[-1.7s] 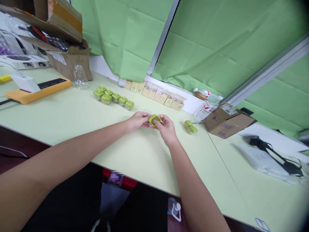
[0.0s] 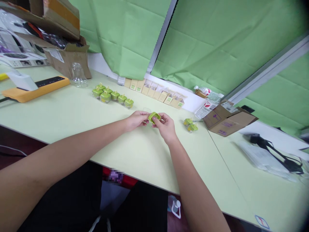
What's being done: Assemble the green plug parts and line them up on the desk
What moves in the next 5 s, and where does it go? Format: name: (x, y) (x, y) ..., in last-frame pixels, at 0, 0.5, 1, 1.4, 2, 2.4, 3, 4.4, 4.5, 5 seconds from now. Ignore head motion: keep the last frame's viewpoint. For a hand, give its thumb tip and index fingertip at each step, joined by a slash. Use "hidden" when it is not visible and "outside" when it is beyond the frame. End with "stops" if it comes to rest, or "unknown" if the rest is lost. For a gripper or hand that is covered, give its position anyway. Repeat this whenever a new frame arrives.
left hand: (155, 117)/(153, 118) (155, 117)/(153, 118) (155, 117)/(152, 119) (155, 117)/(152, 119) (156, 115)/(154, 118) (151, 110)/(149, 115) (149, 111)/(147, 116) stops
right hand: (153, 117)/(155, 117) (153, 117)/(155, 118) (153, 117)/(155, 118) (153, 117)/(155, 118) (153, 117)/(155, 117) (157, 119)/(158, 115) (160, 124)/(160, 120) (153, 122)/(155, 118) stops

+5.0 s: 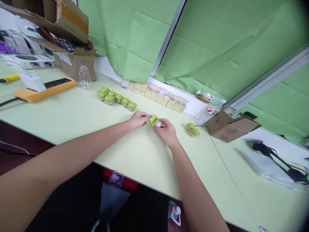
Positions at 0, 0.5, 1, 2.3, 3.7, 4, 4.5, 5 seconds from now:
white plug insert: (159, 124) (160, 123) (159, 123) (157, 121) (156, 119) stops
right hand: (155, 127)/(158, 121) (156, 126)/(158, 121) (158, 121)/(159, 119) (155, 122)/(160, 120) (152, 124)/(157, 118) (152, 122)/(159, 117) (158, 119)/(159, 118) (158, 119)/(158, 119)

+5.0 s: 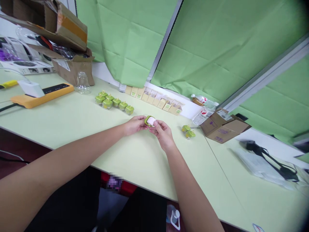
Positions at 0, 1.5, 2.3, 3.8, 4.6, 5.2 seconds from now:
green plug cap: (148, 121) (150, 127) (148, 128) hidden (115, 107) (115, 107)
green plug cap: (190, 134) (190, 134) (190, 134) (190, 134) (188, 128) (159, 129)
left hand: (151, 122)/(151, 121) (152, 138)/(153, 128) (152, 137)/(152, 126) (122, 111)/(119, 108) (148, 128)/(149, 125) (145, 124)/(151, 123)
right hand: (154, 123)/(154, 122) (153, 125)/(153, 125) (151, 125)/(150, 125) (156, 126)/(155, 128) (183, 127)/(193, 124) (163, 126)/(164, 127)

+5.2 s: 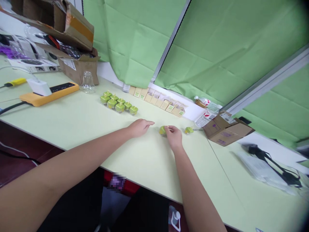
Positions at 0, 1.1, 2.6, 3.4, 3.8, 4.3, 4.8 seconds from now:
green plug cap: (163, 130) (164, 129) (157, 133) (154, 129) (154, 129) (154, 128) (156, 126)
small clear plastic cup: (163, 134) (147, 124) hidden hidden hidden hidden hidden
left hand: (149, 125)/(155, 124) (152, 130)/(151, 121) (156, 137)/(164, 134) (152, 132)/(158, 127) (155, 130)/(157, 126) (155, 129)/(159, 124) (157, 128)/(159, 122)
right hand: (166, 127)/(167, 129) (166, 124)/(167, 126) (158, 134)/(156, 134) (164, 133)/(156, 130) (163, 132)/(167, 130) (159, 128)/(159, 128) (159, 127)/(157, 126)

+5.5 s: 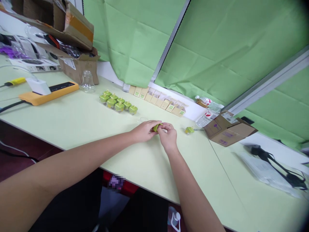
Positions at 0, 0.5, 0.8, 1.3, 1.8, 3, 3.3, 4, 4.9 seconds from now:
left hand: (157, 132)/(164, 123) (157, 132)/(163, 124) (157, 132)/(162, 123) (155, 134)/(159, 126) stops
right hand: (159, 128)/(158, 128) (159, 127)/(159, 128) (161, 125)/(161, 128) (166, 125)/(168, 126) (161, 126)/(163, 124) (162, 124)/(163, 125) (161, 124)/(162, 125) (160, 126)/(160, 125) (157, 129)/(155, 128)

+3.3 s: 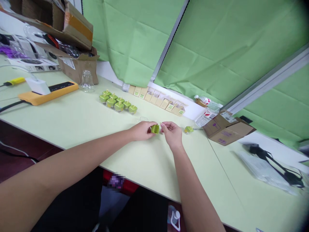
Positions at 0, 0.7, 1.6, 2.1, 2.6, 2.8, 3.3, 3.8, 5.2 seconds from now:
green plug cap: (155, 129) (154, 128) (154, 128) (153, 129) (154, 126) (155, 125) (157, 126) (160, 125) (158, 122)
left hand: (154, 135)/(159, 129) (154, 134)/(159, 127) (153, 132)/(159, 126) (154, 133)/(159, 127) (155, 130)/(159, 123) (156, 130)/(159, 121) (156, 131)/(161, 121) (157, 126)/(157, 128) (158, 122)/(156, 124)
right hand: (161, 123)/(162, 124) (159, 125)/(160, 125) (157, 128)/(155, 127) (158, 130)/(154, 129) (157, 125)/(156, 124) (158, 124)/(161, 122) (157, 125)/(156, 124) (160, 124)/(159, 124) (164, 122)/(165, 120)

